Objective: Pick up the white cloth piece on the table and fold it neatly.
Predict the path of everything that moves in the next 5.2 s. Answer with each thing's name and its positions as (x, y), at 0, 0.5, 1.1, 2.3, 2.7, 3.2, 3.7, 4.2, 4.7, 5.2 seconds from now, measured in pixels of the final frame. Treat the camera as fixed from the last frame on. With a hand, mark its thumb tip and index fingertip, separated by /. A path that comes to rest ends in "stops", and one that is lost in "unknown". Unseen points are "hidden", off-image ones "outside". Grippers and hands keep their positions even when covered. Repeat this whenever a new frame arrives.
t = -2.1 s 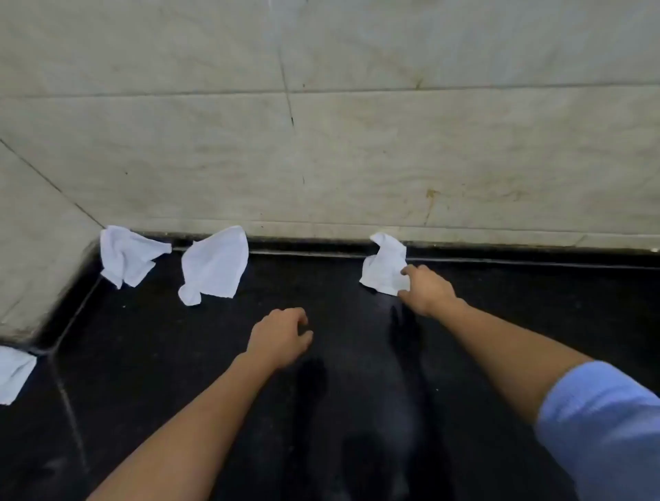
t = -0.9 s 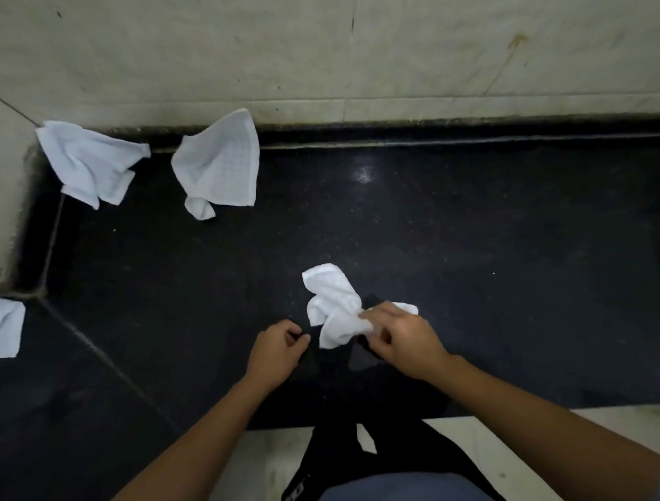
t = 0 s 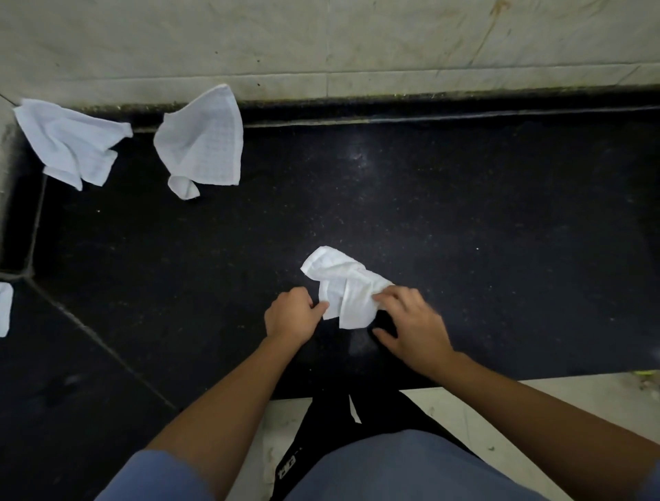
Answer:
white square cloth: (346, 286) (377, 281) (371, 271) (369, 278) (367, 284) (369, 280) (362, 274) (365, 275) (355, 275) (332, 282)
left hand: (323, 300)/(310, 309) (312, 317)/(307, 325) (330, 268)/(335, 239) (343, 350)/(344, 342) (345, 344)/(349, 340) (316, 280)/(316, 276) (321, 275)/(320, 268) (313, 308)/(317, 294) (311, 297)/(311, 279) (273, 295)/(274, 284)
right hand: (378, 332)/(378, 300) (418, 254)/(424, 271) (395, 285)/(389, 264) (417, 348)/(419, 339) (412, 340)/(420, 340) (421, 252)/(413, 245) (402, 278)/(401, 270) (413, 266)/(426, 251) (384, 260)/(390, 260) (310, 287)/(320, 279)

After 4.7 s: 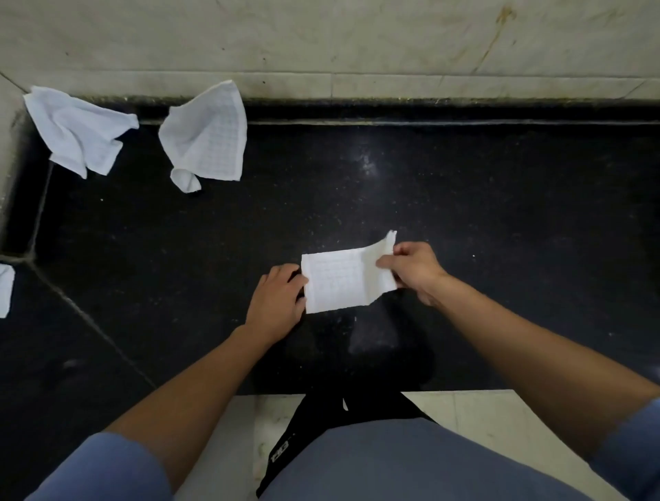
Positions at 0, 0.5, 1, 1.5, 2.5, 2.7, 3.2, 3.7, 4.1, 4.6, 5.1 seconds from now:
white square cloth: (349, 276) (326, 281) (330, 280) (327, 281) (558, 374) outside outside outside outside outside outside
left hand: (304, 295)/(306, 277) (267, 291)/(269, 280) (310, 307)/(312, 279) (301, 299)/(304, 279) (446, 316)/(447, 303) (579, 365)/(576, 349) outside outside outside outside outside
right hand: (378, 262)/(384, 262) (304, 285)/(314, 278) (365, 291)/(357, 268) (348, 284)/(350, 272) (558, 354)/(570, 350) outside outside outside outside outside outside

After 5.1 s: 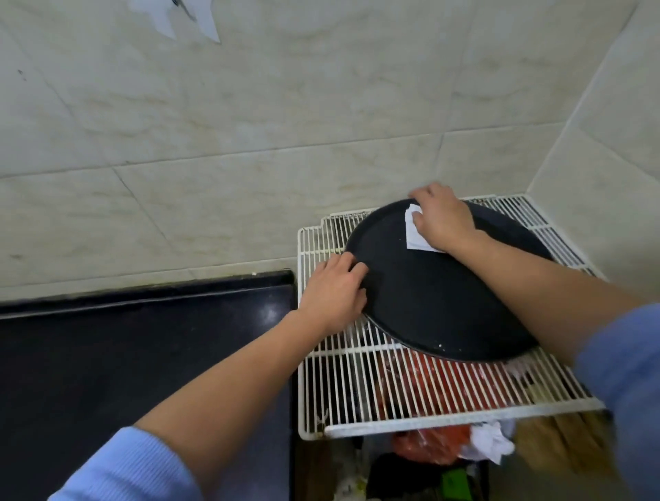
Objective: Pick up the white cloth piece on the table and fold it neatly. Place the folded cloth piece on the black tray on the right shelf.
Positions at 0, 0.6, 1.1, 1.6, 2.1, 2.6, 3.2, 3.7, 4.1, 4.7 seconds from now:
left hand: (364, 289)/(364, 269) outside outside outside outside outside outside outside outside outside
right hand: (418, 211)/(415, 193) (68, 408)/(69, 387) outside outside outside outside outside outside outside outside

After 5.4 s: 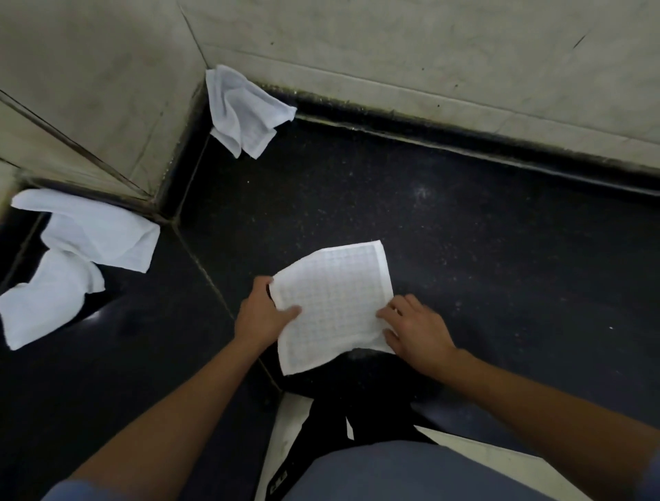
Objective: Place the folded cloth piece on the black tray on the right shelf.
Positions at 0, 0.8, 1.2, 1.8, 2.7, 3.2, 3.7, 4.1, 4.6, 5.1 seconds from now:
white square cloth: (332, 305) (334, 300) (337, 306) (340, 299) (341, 298) (343, 296) (309, 294) (311, 295) stops
left hand: (300, 309)/(274, 281) (326, 377)/(319, 360) (289, 385)/(299, 373) (282, 277)/(287, 275) (287, 328)/(287, 329) (289, 317)/(292, 302) (240, 336)/(239, 323) (280, 313)/(287, 303) (290, 327)/(291, 327) (290, 316)/(287, 301)
right hand: (389, 339)/(384, 321) (401, 379)/(397, 363) (402, 370)/(404, 367) (400, 279)/(393, 272) (400, 323)/(402, 323) (387, 286)/(391, 289) (286, 298)/(298, 277) (330, 281)/(326, 277) (327, 296)/(319, 276) (354, 318)/(350, 299)

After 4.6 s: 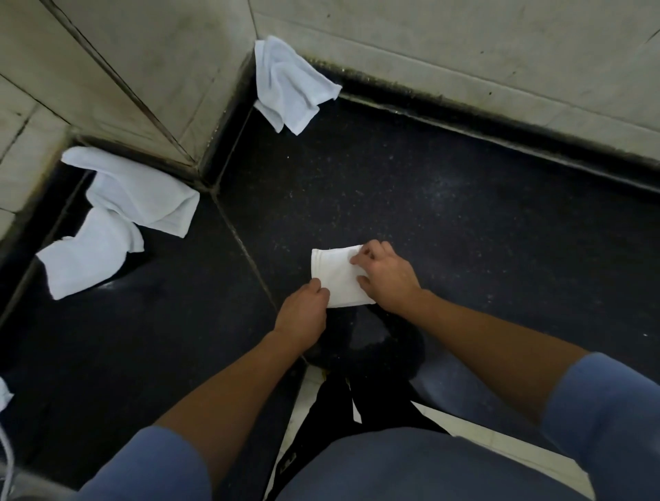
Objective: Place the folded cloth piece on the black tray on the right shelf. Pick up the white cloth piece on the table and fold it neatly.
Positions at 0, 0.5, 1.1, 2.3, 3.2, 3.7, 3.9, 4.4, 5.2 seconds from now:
white square cloth: (341, 276) (344, 278) (345, 286) outside outside outside outside outside outside
left hand: (321, 303)/(321, 303) (323, 292)/(319, 277) (277, 320)/(275, 307) outside outside outside outside outside outside
right hand: (360, 276)/(353, 256) (384, 301)/(381, 282) (346, 275)/(350, 270) outside outside outside outside outside outside

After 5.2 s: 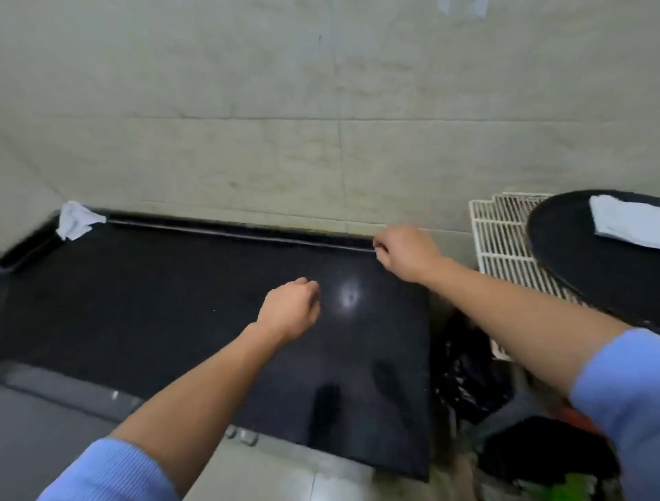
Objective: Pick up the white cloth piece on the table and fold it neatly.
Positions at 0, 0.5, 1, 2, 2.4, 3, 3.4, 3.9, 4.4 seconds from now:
white square cloth: (76, 220) (76, 220) (76, 220) (76, 220) (73, 218) (36, 251) outside (2, 329) outside
left hand: (318, 300)/(315, 298) (57, 400)/(58, 399) outside outside outside outside outside outside outside
right hand: (378, 246)/(377, 249) (143, 322)/(149, 323) (23, 310)/(41, 309) (9, 259)/(22, 252) (45, 233)/(62, 221) (15, 254)/(23, 252) outside (2, 319)/(18, 315) (10, 291)/(18, 290)

